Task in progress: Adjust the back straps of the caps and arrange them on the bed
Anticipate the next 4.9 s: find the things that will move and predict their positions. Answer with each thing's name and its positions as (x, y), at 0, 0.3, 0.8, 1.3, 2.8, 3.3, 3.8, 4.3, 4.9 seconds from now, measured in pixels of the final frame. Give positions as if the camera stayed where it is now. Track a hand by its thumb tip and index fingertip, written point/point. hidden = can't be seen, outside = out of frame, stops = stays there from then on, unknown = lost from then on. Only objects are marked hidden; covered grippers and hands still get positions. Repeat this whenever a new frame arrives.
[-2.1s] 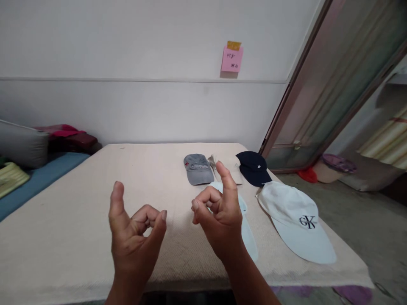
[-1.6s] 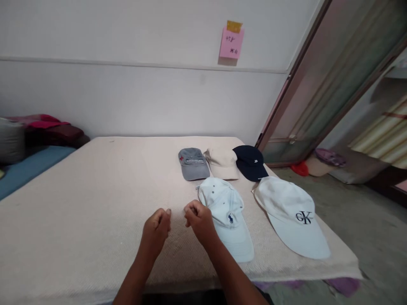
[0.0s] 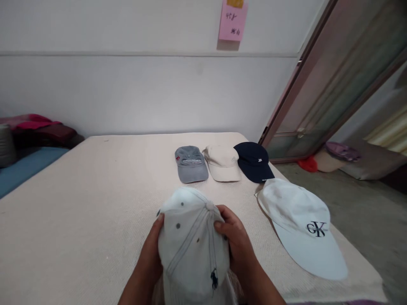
pale blue cap with polo logo: (193, 250) (158, 247) (150, 273) (155, 278) (153, 274) (151, 276) (151, 273) (149, 271) (137, 264)
left hand: (164, 215)/(175, 212) (150, 220)/(146, 201) (151, 257)/(156, 241) (165, 247)/(171, 242) (167, 230)/(168, 229) (167, 226)/(167, 235) (167, 229)/(170, 231) (157, 228)/(164, 224) (139, 218)/(141, 214)
right hand: (217, 223)/(213, 214) (191, 251)/(184, 240) (196, 215)/(192, 226) (182, 222)/(180, 221) (172, 231)/(162, 222) (170, 225)/(165, 225) (181, 212)/(176, 221) (178, 220)/(179, 220) (187, 208)/(185, 211)

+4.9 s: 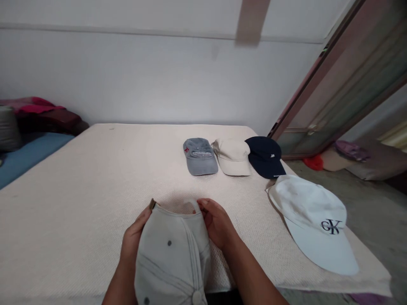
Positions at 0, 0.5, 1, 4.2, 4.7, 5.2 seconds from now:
pale blue cap with polo logo: (172, 258) (174, 253) (197, 249) (123, 261) (128, 258) (169, 207)
left hand: (156, 208)/(157, 204) (161, 205)/(170, 207) (176, 251)/(184, 237) unknown
right hand: (203, 201)/(200, 204) (199, 213)/(191, 213) (213, 197)/(210, 198) (165, 244)/(152, 240) (164, 239)/(157, 234) (190, 204)/(186, 199)

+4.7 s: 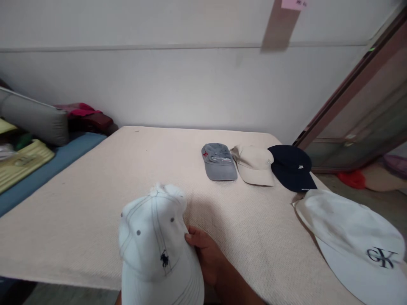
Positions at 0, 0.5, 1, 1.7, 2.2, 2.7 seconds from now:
pale blue cap with polo logo: (159, 249) (192, 208) (183, 204) (103, 198) (100, 199) (96, 200)
right hand: (187, 238)/(179, 232) (212, 207)/(207, 202) (201, 207)/(198, 202) (182, 222)/(180, 221) (182, 225)/(181, 222) (180, 229)/(180, 226)

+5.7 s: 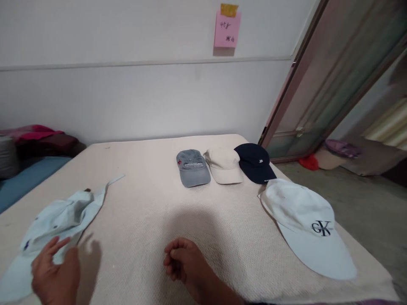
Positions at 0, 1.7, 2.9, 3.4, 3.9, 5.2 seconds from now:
grey denim cap with white lettering: (193, 168) (179, 209) (189, 237) (186, 261) (173, 263) (190, 283)
right hand: (172, 254)/(168, 251) (203, 237)/(199, 232) (218, 202)/(206, 205) (205, 261)/(193, 242) (205, 254)/(192, 249) (196, 222)/(192, 222)

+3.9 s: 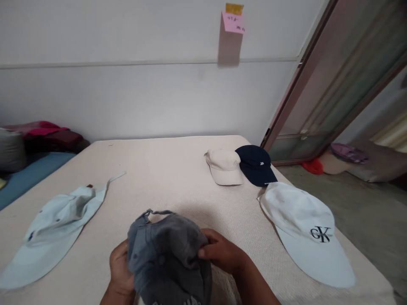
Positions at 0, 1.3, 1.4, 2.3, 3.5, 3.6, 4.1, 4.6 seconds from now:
grey denim cap with white lettering: (170, 261) (186, 280) (186, 283) (184, 285) (185, 288) (184, 290) stops
left hand: (138, 238)/(138, 234) (179, 235)/(178, 241) (179, 236)/(180, 242) (179, 236)/(178, 244) (179, 240)/(179, 248) (178, 240)/(178, 249) (183, 248)/(182, 256) (178, 244)/(178, 253)
right hand: (199, 254)/(188, 248) (193, 222)/(189, 221) (188, 229)/(181, 228) (186, 237)/(183, 239) (185, 234)/(184, 232) (185, 238)/(181, 235) (189, 252)/(185, 247) (188, 244)/(185, 239)

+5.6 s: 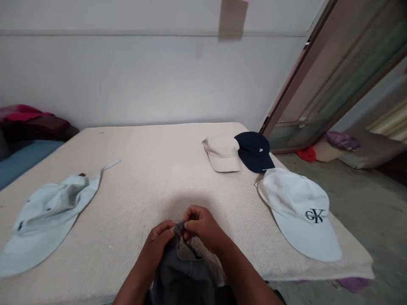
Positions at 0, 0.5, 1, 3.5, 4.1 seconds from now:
grey denim cap with white lettering: (183, 274) (182, 277) (184, 277) (159, 267) (178, 244)
left hand: (178, 229)/(179, 236) (178, 232)/(178, 240) (180, 232)/(181, 240) (138, 212)/(134, 204) (154, 213)/(164, 211)
right hand: (185, 227)/(186, 222) (182, 232)/(179, 229) (185, 232)/(183, 230) (167, 261)/(163, 257) (204, 195)/(196, 196)

